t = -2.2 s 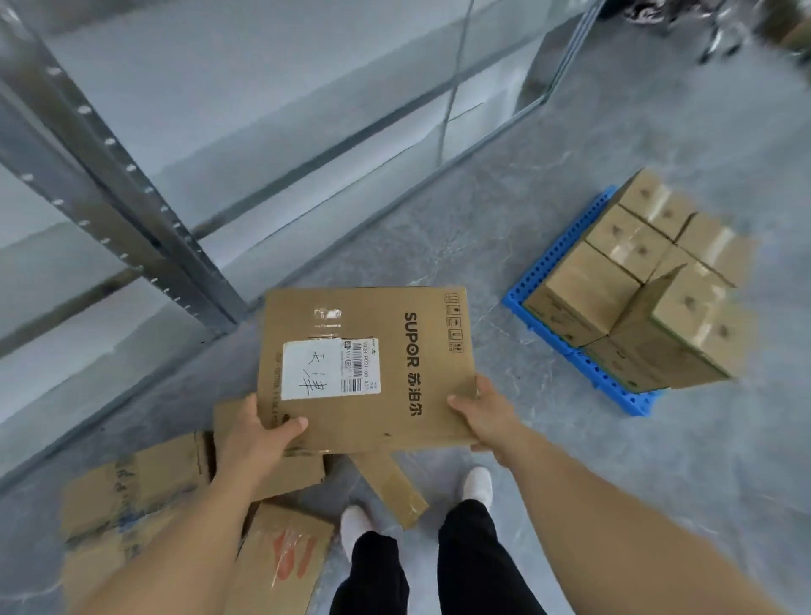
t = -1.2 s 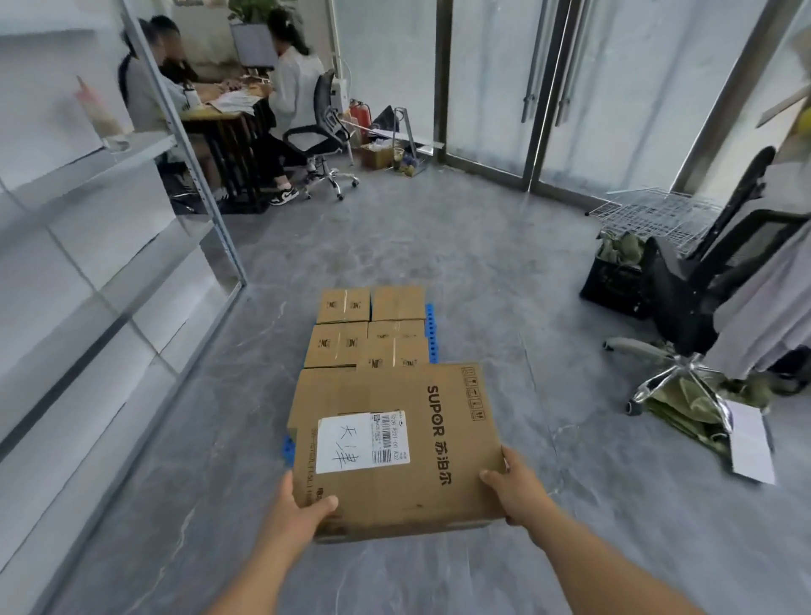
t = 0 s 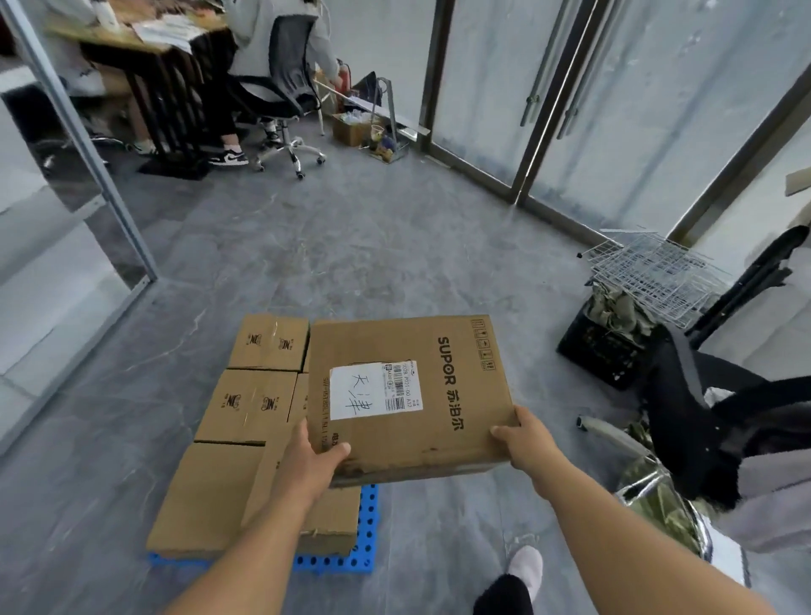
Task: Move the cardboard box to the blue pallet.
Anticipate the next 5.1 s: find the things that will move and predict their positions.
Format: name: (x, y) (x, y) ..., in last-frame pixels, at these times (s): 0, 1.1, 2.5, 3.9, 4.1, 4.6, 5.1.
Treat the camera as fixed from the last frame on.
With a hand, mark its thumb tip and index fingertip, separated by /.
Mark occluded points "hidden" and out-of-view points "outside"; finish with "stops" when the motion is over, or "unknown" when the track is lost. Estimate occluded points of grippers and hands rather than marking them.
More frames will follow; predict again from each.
SUPOR cardboard box with white label: (408, 398) (374, 308) (324, 361) (330, 362) (330, 362) (341, 357) (341, 357)
left hand: (348, 440)/(310, 414) (384, 356)/(351, 367) (353, 403)/(327, 414) (354, 407)/(326, 419) (355, 406)/(327, 417) (366, 395)/(341, 418) (436, 545)/(429, 612)
right hand: (497, 424)/(500, 408) (416, 289)/(404, 286) (352, 330)/(343, 329) (359, 331)/(350, 328) (359, 332)/(351, 327) (362, 334)/(350, 330) (388, 470)/(382, 463)

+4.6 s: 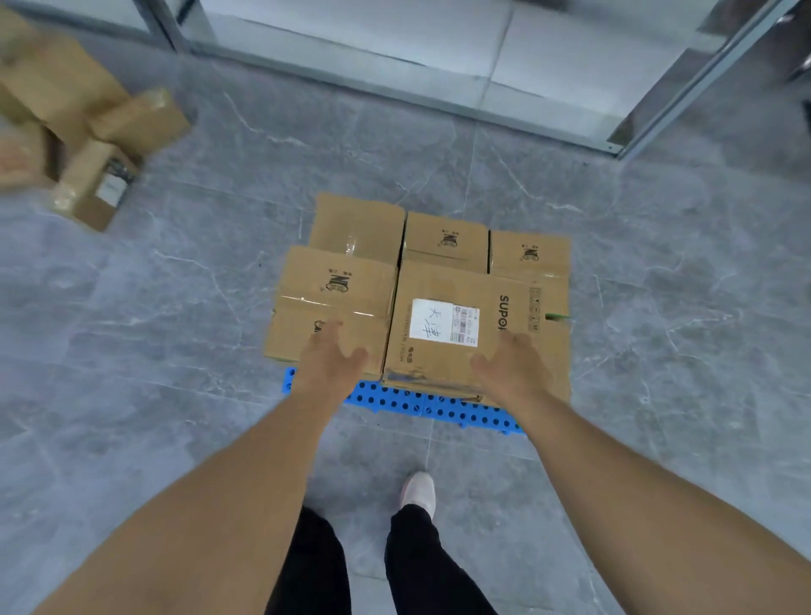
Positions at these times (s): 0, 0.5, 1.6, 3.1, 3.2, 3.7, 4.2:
plain square cardboard box: (61, 86) (61, 86) (61, 86) (61, 86) (61, 86) (59, 85) outside
left hand: (361, 346)/(337, 313) outside outside outside outside (45, 99)/(33, 114) outside
right hand: (477, 351)/(493, 335) (111, 319)/(159, 324) outside outside/(24, 6) (24, 25)/(56, 26) (85, 76)/(106, 77) outside/(44, 5)

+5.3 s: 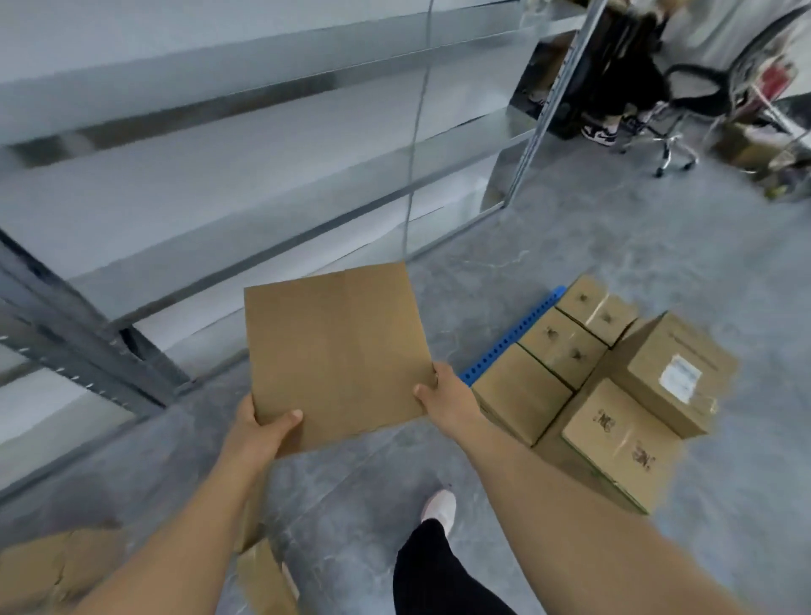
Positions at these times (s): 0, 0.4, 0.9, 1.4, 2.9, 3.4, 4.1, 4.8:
plain square cardboard box: (340, 355) (484, 284) (560, 288) (556, 344) (543, 377) (545, 371) stops
left hand: (302, 409)/(270, 392) (446, 313)/(423, 300) (516, 292)/(503, 279) (517, 342)/(512, 333) (508, 368)/(511, 360) (500, 360)/(488, 336) (414, 300)/(394, 285) (300, 351)/(264, 358)
right hand: (419, 383)/(426, 368) (544, 322)/(549, 316) (603, 333)/(606, 335) (581, 385)/(589, 388) (565, 414)/(574, 417) (554, 408)/(571, 405) (460, 311)/(470, 316) (343, 310)/(351, 296)

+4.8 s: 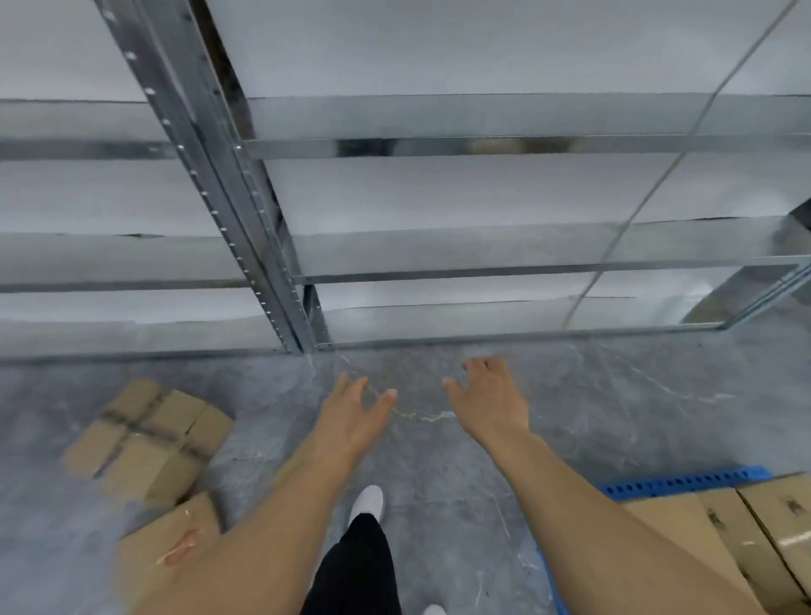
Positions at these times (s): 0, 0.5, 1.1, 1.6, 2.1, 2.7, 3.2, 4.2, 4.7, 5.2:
cardboard box with crossed blue-printed tape: (148, 441) (148, 441) (148, 441) (148, 441) (148, 441) (148, 441) (146, 439) (179, 391) (230, 417) (318, 512)
left hand: (391, 388)/(364, 375) (228, 504)/(167, 490) outside outside outside (34, 424)/(22, 408) (105, 420)/(85, 412) (96, 397)/(98, 370) (126, 413)/(146, 387) (223, 477)/(235, 453)
right hand: (448, 372)/(465, 360) (292, 445)/(313, 417) outside/(25, 526) outside/(25, 465) (27, 412)/(68, 408) (89, 419)/(119, 428) (153, 442)/(170, 453) (173, 408)/(220, 389) (213, 483)/(254, 464) outside

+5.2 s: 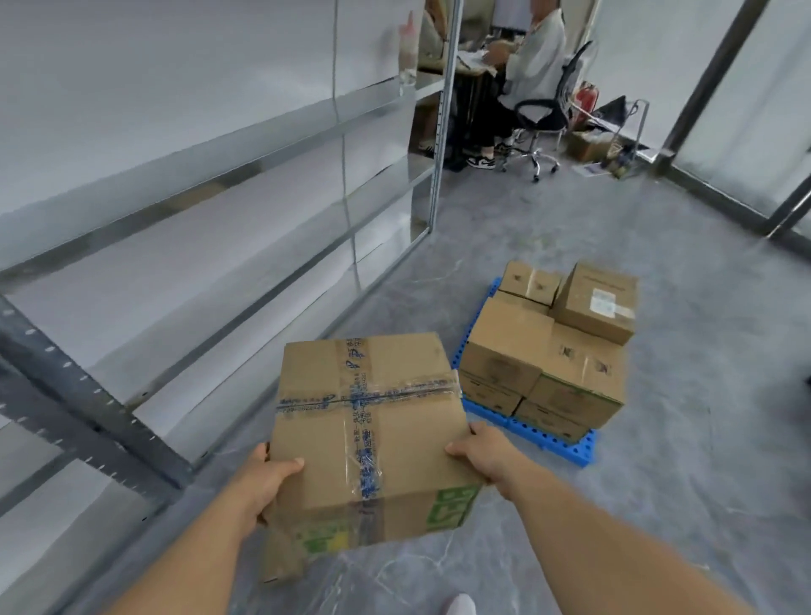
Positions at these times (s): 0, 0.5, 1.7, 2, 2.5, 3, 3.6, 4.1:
cardboard box with crossed blue-printed tape: (370, 434) (477, 318) (481, 197) (501, 191) (525, 220) (533, 260) (530, 272) (528, 273)
left hand: (302, 456)/(291, 445) (421, 328)/(412, 321) (444, 197)/(439, 196) (466, 191)/(463, 189) (492, 224)/(490, 222) (501, 264)/(501, 260) (497, 281)/(495, 277) (496, 286)/(489, 278)
right hand: (447, 444)/(454, 434) (540, 340)/(543, 337) (518, 225)/(523, 222) (534, 218)/(540, 218) (555, 240)/(565, 241) (562, 281)/(570, 280) (561, 299)/(565, 298) (562, 300)/(562, 296)

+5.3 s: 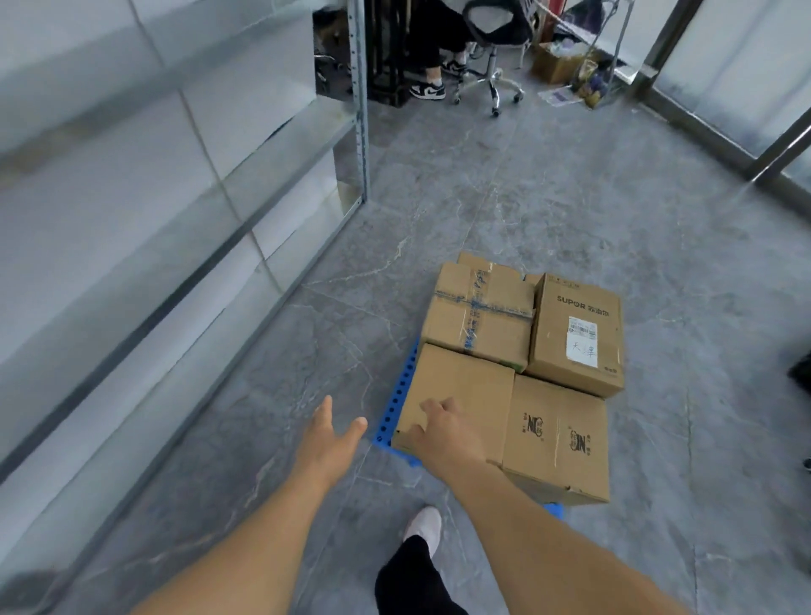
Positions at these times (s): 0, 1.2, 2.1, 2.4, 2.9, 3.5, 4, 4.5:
left hand: (361, 415)/(325, 393) outside unknown
right hand: (416, 417)/(422, 405) outside unknown

